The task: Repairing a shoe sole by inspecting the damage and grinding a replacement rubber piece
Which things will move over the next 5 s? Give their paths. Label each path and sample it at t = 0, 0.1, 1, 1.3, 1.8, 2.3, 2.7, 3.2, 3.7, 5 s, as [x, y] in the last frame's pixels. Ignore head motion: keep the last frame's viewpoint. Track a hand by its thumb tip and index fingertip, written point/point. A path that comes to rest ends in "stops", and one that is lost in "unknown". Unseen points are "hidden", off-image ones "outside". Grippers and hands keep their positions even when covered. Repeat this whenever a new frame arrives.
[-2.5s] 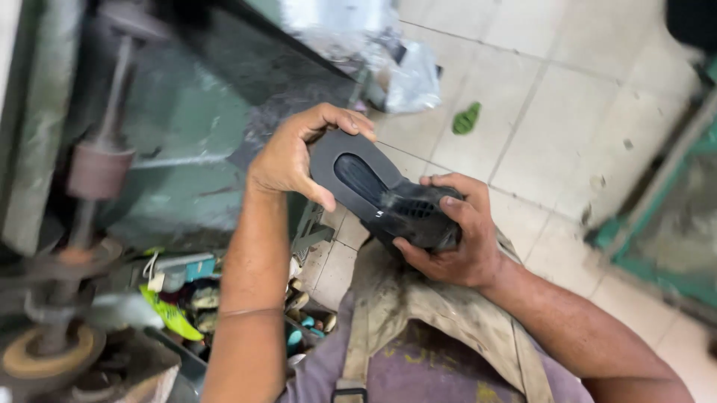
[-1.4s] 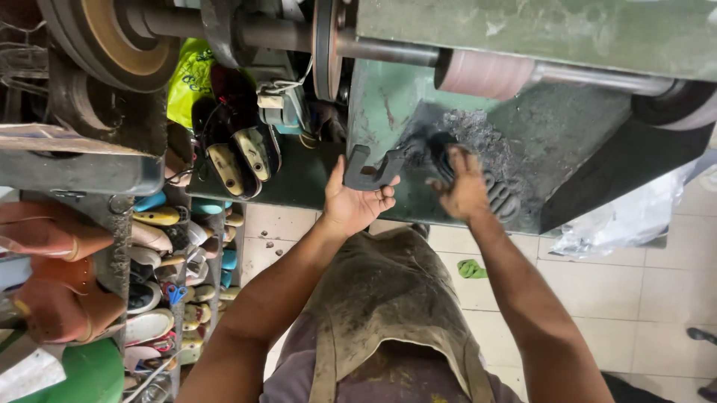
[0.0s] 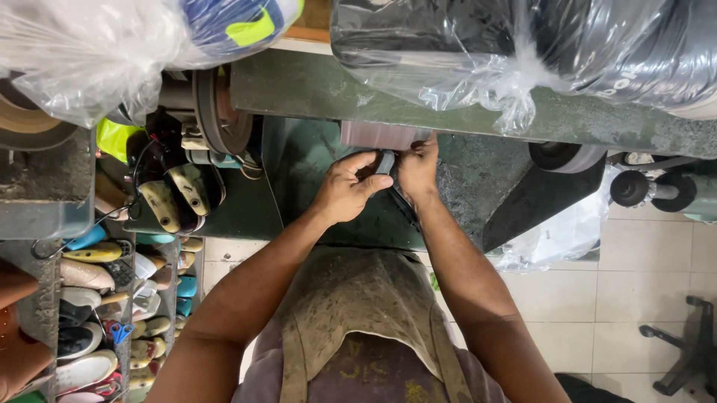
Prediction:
left hand: [388, 177]/[381, 159] [389, 176]/[380, 158] [385, 172]/[374, 153] [387, 177]/[373, 154] [393, 175]/[386, 157] [394, 174]/[391, 160] [387, 175]/[383, 159] [394, 173]/[392, 160] [403, 177]/[400, 160] [401, 176]/[400, 159]
right hand: [394, 133]/[397, 125] [395, 138]/[396, 127] [392, 132]/[390, 123] [389, 136]/[394, 125] [398, 137]/[395, 126] [411, 142]/[406, 128] [410, 143]/[404, 128] [411, 142]/[408, 130] [423, 119]/[423, 123] [406, 146]/[402, 129]

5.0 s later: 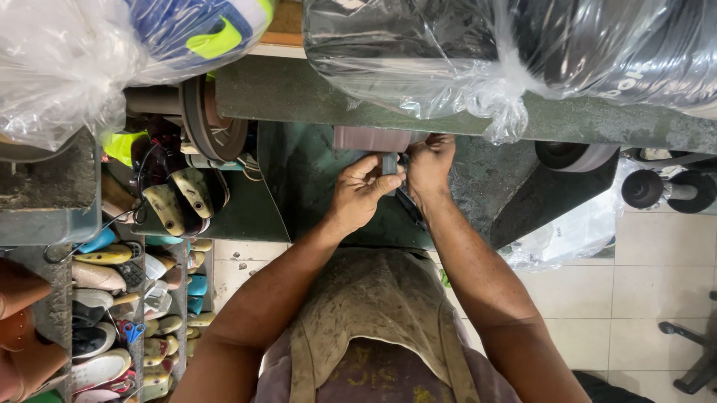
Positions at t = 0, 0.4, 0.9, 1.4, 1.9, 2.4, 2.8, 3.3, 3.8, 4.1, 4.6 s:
U-shaped black rubber piece: [391, 166] [392, 166] [393, 164] [392, 164] [392, 165] [391, 165] [393, 174] [404, 181] [407, 185] [406, 183] [410, 174]
left hand: [399, 177]/[398, 160] [399, 178]/[396, 159] [398, 177]/[393, 163] [398, 173]/[391, 160] [400, 178]/[387, 157] [400, 174]/[394, 160] [400, 173]/[399, 161] [375, 182]/[380, 171] [390, 168]/[398, 161] [388, 167]/[398, 156] [395, 170]/[402, 155]
right hand: [405, 146]/[400, 128] [408, 149]/[405, 129] [408, 141]/[412, 132] [403, 138]/[407, 139] [402, 133]/[410, 135] [405, 138]/[414, 136] [408, 142]/[416, 139] [418, 177]/[429, 153] [423, 175]/[434, 153] [425, 173]/[434, 152] [430, 174]/[442, 153]

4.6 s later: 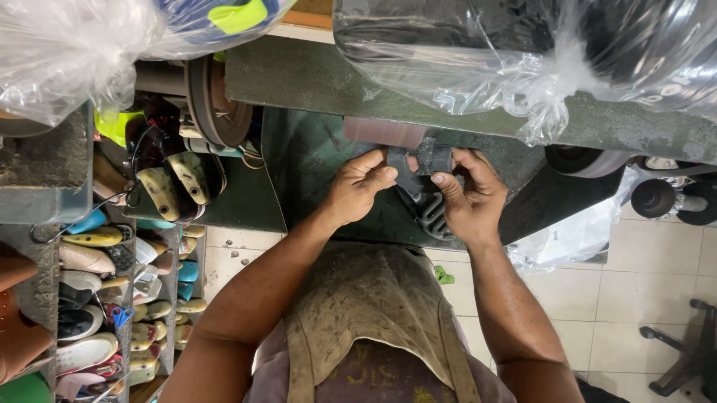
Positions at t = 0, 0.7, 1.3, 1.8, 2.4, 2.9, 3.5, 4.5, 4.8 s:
U-shaped black rubber piece: [417, 170] [410, 180] [411, 177] [412, 175] [410, 181] [409, 182] [414, 170] [368, 183] [343, 170]
left hand: [402, 166]/[409, 150] [394, 163]/[402, 151] [390, 166]/[397, 156] [394, 165]/[400, 153] [389, 166]/[394, 157] [396, 154]/[401, 154] [392, 167]/[394, 153] [349, 182]/[354, 164] [320, 163]/[323, 146]
right hand: [437, 171]/[451, 151] [430, 171]/[442, 151] [429, 174]/[444, 154] [428, 172]/[442, 153] [427, 172]/[439, 152] [427, 163]/[435, 147] [428, 173]/[443, 152] [384, 189]/[392, 170] [363, 168]/[369, 156]

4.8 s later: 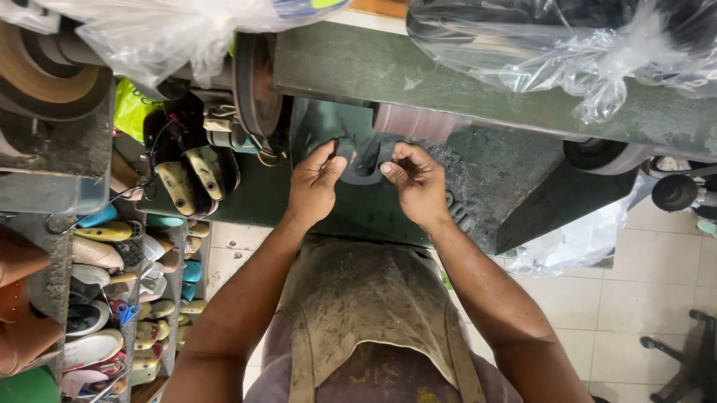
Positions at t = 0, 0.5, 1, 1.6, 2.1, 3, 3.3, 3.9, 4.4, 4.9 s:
left hand: [345, 158]/[347, 141] [335, 147]/[340, 134] [337, 153]/[341, 138] [341, 150]/[345, 137] [342, 150]/[341, 135] [340, 144]/[336, 130] [341, 139]/[340, 127] [339, 148]/[338, 135] [338, 151]/[335, 133] [340, 154]/[346, 140]
right hand: [384, 164]/[390, 153] [378, 155]/[384, 147] [382, 158]/[385, 146] [382, 154]/[383, 144] [379, 153]/[382, 139] [373, 150]/[371, 138] [377, 147]/[375, 137] [371, 149]/[373, 136] [374, 158]/[381, 140] [384, 158]/[388, 146]

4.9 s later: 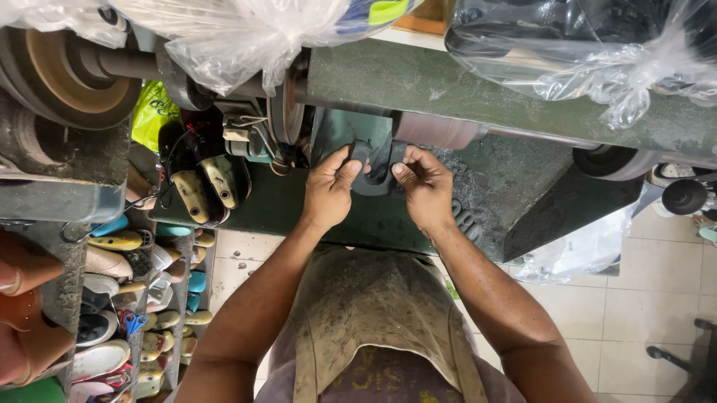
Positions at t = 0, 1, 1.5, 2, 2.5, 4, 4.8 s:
black shoe with ridged sole: [456, 212] [456, 212] [456, 212] [456, 212] [456, 212] [527, 364] outside
U-shaped black rubber piece: [375, 172] [376, 173] [379, 166] [411, 214] [475, 333] outside outside
left hand: [357, 162]/[362, 149] [358, 159]/[362, 146] [359, 170]/[356, 150] [388, 200]/[392, 203] [424, 251]/[437, 228] [516, 380]/[515, 334] outside
right hand: [398, 166]/[402, 155] [398, 162]/[401, 155] [395, 173]/[401, 161] [402, 229]/[424, 208] [480, 337]/[488, 329] outside outside

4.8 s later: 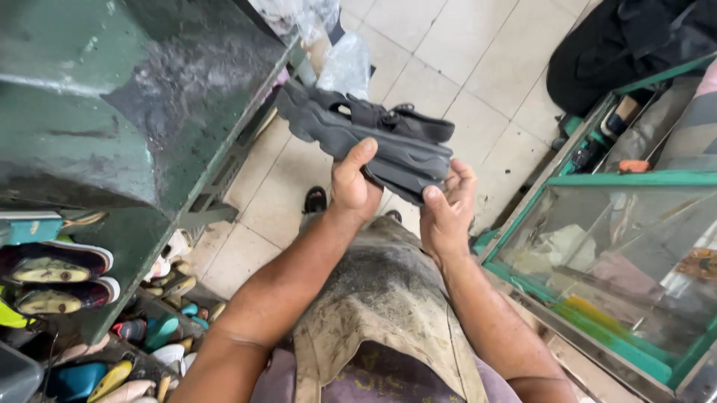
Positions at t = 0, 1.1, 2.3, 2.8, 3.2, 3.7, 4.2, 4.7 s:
black shoe with ridged sole: [364, 134] [316, 95] [299, 174] [256, 160] [233, 174] [176, 183] [30, 198] [175, 189]
U-shaped black rubber piece: [403, 181] [398, 112] [333, 120] [302, 116] [320, 135] [274, 154] [256, 185] [271, 146]
left hand: [371, 142]/[359, 117] [298, 138]/[332, 129] [317, 130]/[317, 78] [298, 143]/[288, 74] [278, 111]/[317, 53] [254, 119]/[282, 73] [214, 185]/[270, 121] [269, 107]/[293, 78]
right hand: [426, 184]/[455, 160] [397, 130]/[419, 62] [342, 150]/[331, 68] [311, 131]/[309, 62] [355, 130]/[343, 59] [304, 148]/[295, 95] [307, 183]/[324, 194] [284, 153]/[269, 107]

